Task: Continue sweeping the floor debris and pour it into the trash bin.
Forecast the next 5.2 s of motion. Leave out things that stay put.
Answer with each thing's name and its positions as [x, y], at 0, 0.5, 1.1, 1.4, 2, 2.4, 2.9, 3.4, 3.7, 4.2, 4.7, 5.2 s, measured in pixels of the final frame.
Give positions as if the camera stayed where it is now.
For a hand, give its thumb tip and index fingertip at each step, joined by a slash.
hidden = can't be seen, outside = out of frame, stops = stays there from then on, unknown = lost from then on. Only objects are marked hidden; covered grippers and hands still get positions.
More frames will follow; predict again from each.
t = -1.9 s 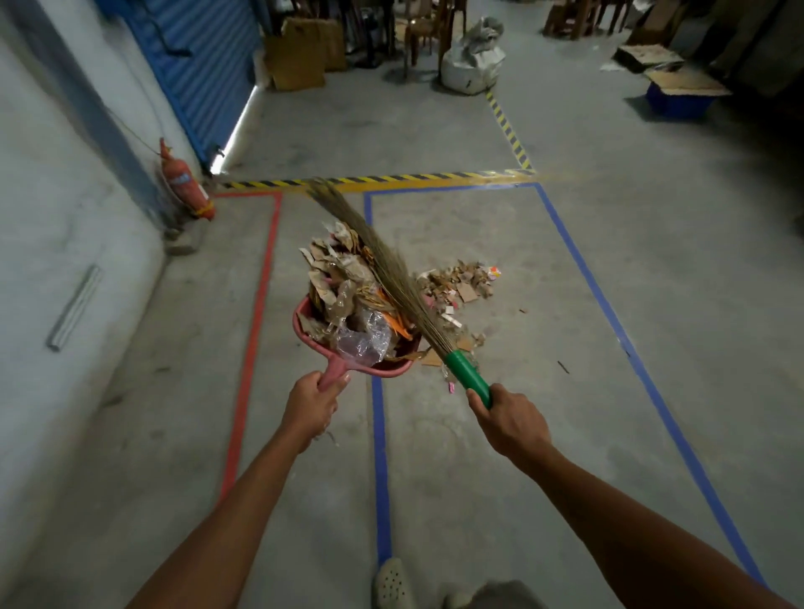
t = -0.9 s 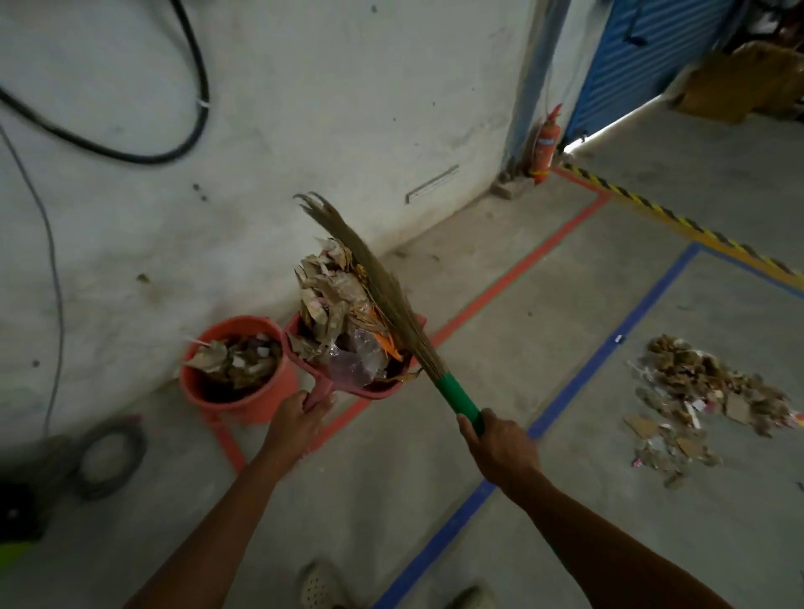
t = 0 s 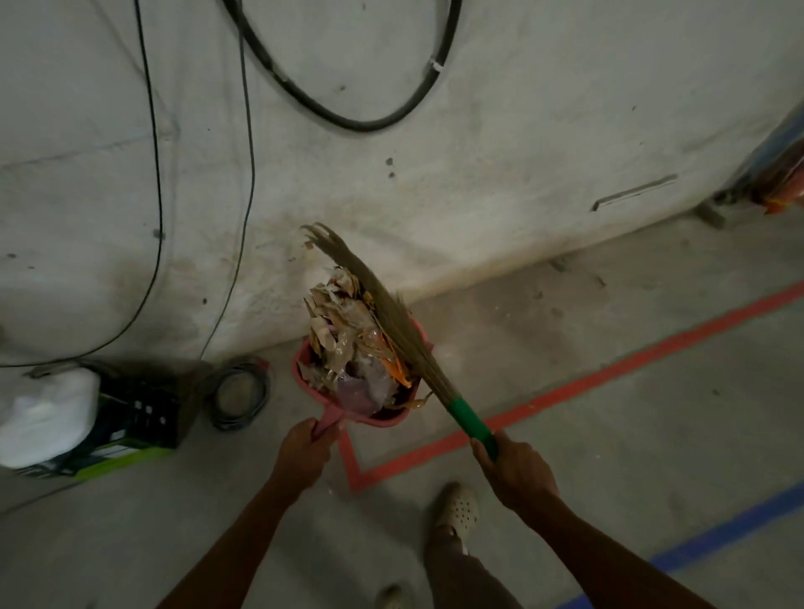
pink plastic dustpan: [354, 387] [348, 359] [361, 355] [359, 356] [348, 350] [339, 344] [326, 333] [352, 299] [409, 270] [672, 364] outside outside
grass broom with green handle: [418, 357] [398, 330] [404, 337] [403, 332] [393, 328] [380, 330] [380, 333] [401, 290] [464, 281] [776, 436] outside outside
bunch of paper scraps with orange wrapper: [352, 343] [350, 303] [362, 312] [359, 310] [357, 295] [357, 295] [357, 295] [357, 295] [357, 295] [357, 295] hidden hidden
left hand: [338, 429]/[324, 444] [339, 393]/[330, 404] [358, 369]/[346, 384] [354, 360]/[346, 376] [334, 357]/[330, 357] [329, 351]/[321, 360] [315, 344]/[310, 360] [330, 331]/[329, 334] [380, 313]/[378, 312] [597, 409]/[584, 410] outside outside
right hand: [470, 435]/[487, 445] [445, 380]/[458, 389] [440, 377]/[454, 386] [439, 371]/[455, 377] [426, 365]/[442, 374] [416, 372]/[433, 382] [407, 369]/[423, 386] [422, 346]/[435, 364] [473, 365]/[486, 391] [735, 563]/[728, 596] outside outside

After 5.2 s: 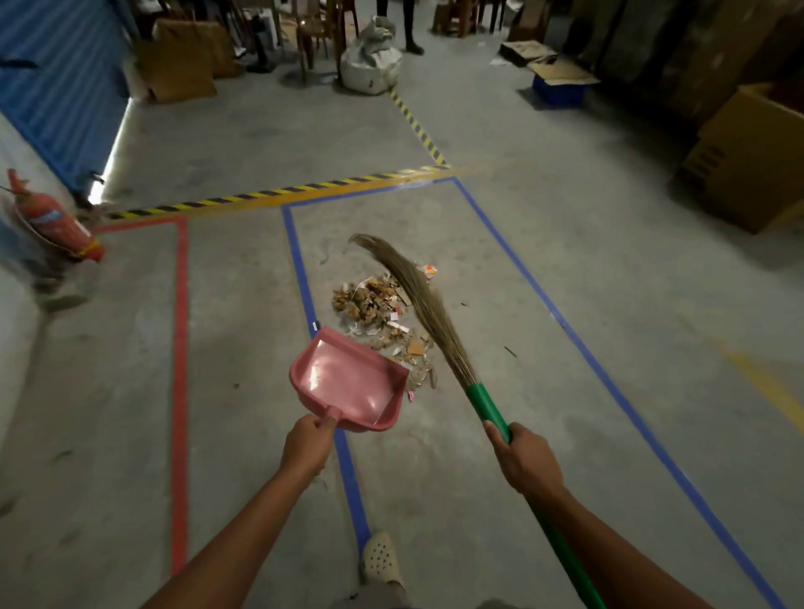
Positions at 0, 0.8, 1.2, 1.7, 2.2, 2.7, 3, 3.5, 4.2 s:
pink plastic dustpan: [349, 380] [385, 339] [381, 370] [388, 359] [384, 336] [348, 336] [347, 327] [362, 328] [372, 328]
grass broom with green handle: [452, 350] [452, 311] [458, 374] [449, 339] [447, 312] [415, 289] [393, 299] [433, 309] [416, 315]
left hand: [335, 407]/[328, 439] [381, 355]/[384, 371] [377, 383]/[379, 395] [385, 373]/[382, 388] [380, 348]/[376, 364] [336, 345]/[332, 353] [335, 328]/[328, 337] [347, 329]/[341, 338] [362, 329]/[353, 339]
right hand: [485, 422]/[499, 447] [493, 340]/[506, 352] [494, 385]/[505, 390] [478, 356]/[489, 362] [477, 336]/[486, 344] [433, 309]/[442, 318] [411, 314]/[421, 321] [454, 329]/[464, 336] [433, 339]/[440, 348]

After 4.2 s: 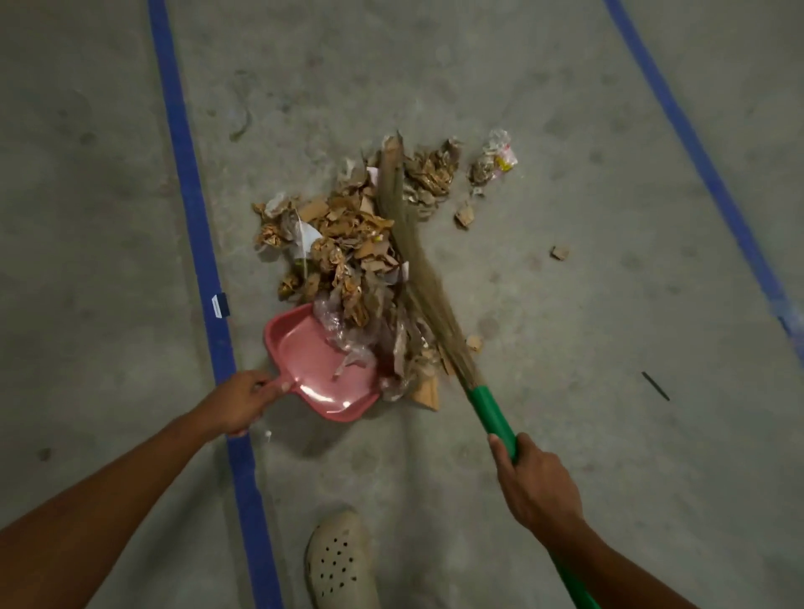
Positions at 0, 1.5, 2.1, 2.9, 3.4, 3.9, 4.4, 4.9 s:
pink plastic dustpan: [327, 364] [398, 344] hidden hidden hidden hidden hidden hidden
grass broom with green handle: [447, 333] [523, 313] hidden hidden hidden hidden hidden hidden
bunch of clear plastic and brown paper: [356, 286] [380, 274] hidden hidden hidden hidden hidden hidden
left hand: [292, 381]/[274, 400] [360, 402]/[339, 450] unknown
right hand: [495, 432]/[511, 454] [652, 491]/[673, 513] unknown

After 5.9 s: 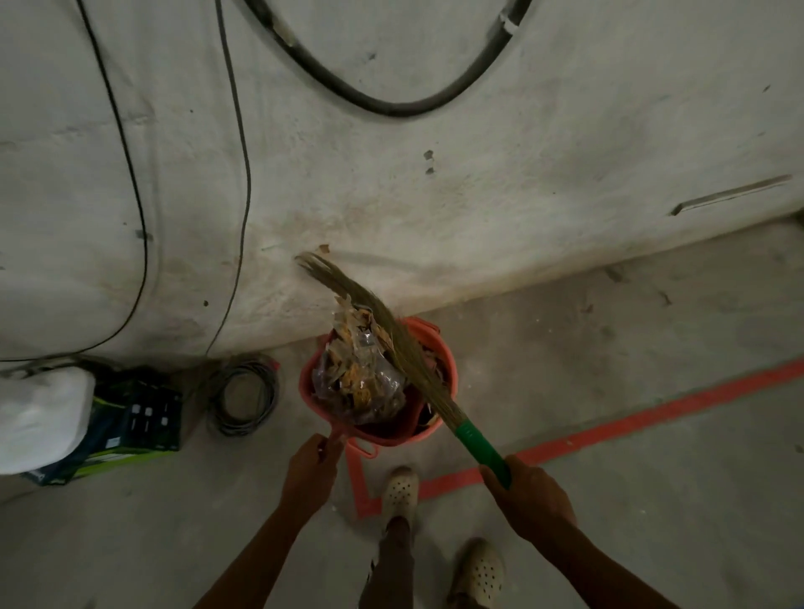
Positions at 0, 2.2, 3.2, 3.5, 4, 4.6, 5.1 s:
pink plastic dustpan: [364, 401] [308, 357] [771, 583] outside hidden outside outside
grass broom with green handle: [427, 383] [418, 360] outside outside hidden hidden outside
bunch of clear plastic and brown paper: [358, 365] [399, 380] [399, 380] [399, 380] hidden hidden hidden
left hand: [341, 439]/[331, 463] [314, 351]/[310, 339] outside outside outside outside outside
right hand: [482, 467]/[499, 479] [450, 422]/[477, 444] outside outside unknown

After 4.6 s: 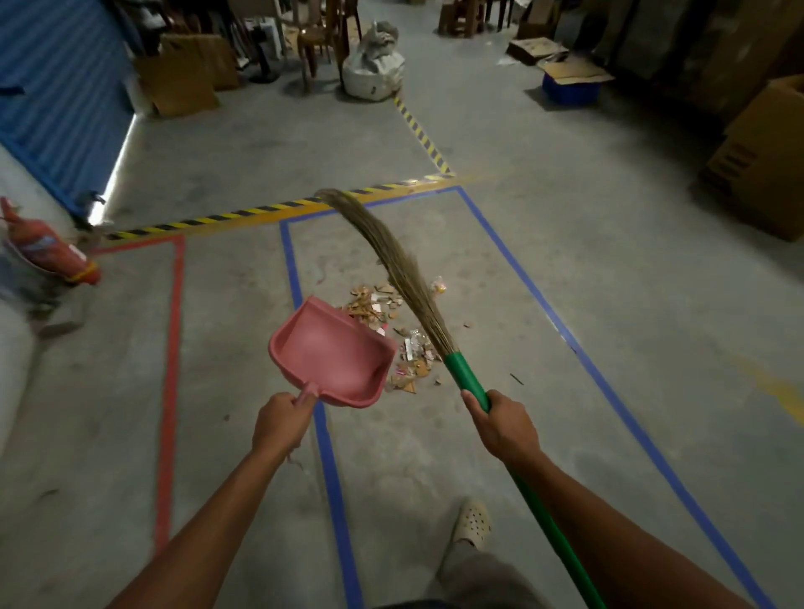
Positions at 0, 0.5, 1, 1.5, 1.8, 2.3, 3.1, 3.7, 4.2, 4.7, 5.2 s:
pink plastic dustpan: [332, 354] [364, 337] [372, 390] [384, 371] [382, 351] [387, 340] [334, 323] [328, 331] [336, 329] [339, 325] [348, 330]
grass broom with green handle: [427, 315] [440, 323] [431, 391] [443, 355] [441, 337] [459, 337] [402, 306] [375, 314] [368, 316] [374, 317] [378, 319]
bunch of crumpled brown paper and white scraps: [371, 305] [371, 305] [371, 305] [371, 305] [371, 305] [371, 305] [371, 305] [349, 316] [340, 318] [348, 320] [351, 333]
left hand: [314, 381]/[301, 422] [352, 350]/[343, 381] [367, 409]/[366, 428] [377, 395]/[377, 406] [373, 375]/[371, 384] [374, 357]/[370, 365] [323, 332]/[312, 351] [316, 334]/[305, 347] [324, 332]/[313, 346] [328, 326]/[318, 337] [337, 336]/[329, 349]
right hand: [462, 391]/[476, 411] [472, 363]/[485, 380] [455, 415]/[468, 427] [461, 380]/[471, 393] [459, 367]/[467, 380] [461, 363]/[464, 378] [418, 327]/[428, 338] [384, 330]/[393, 343] [386, 335]/[394, 344] [383, 336]/[389, 347] [390, 341]/[398, 350]

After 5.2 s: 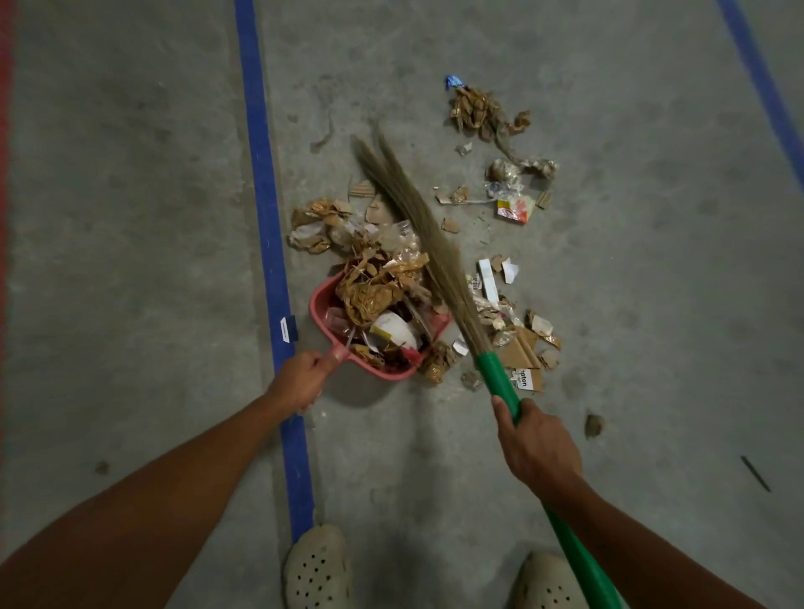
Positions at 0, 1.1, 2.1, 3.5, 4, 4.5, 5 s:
pink plastic dustpan: [374, 326] [242, 439] hidden hidden hidden hidden hidden
bunch of crumpled brown paper and white scraps: [381, 301] [361, 247] hidden hidden hidden hidden hidden

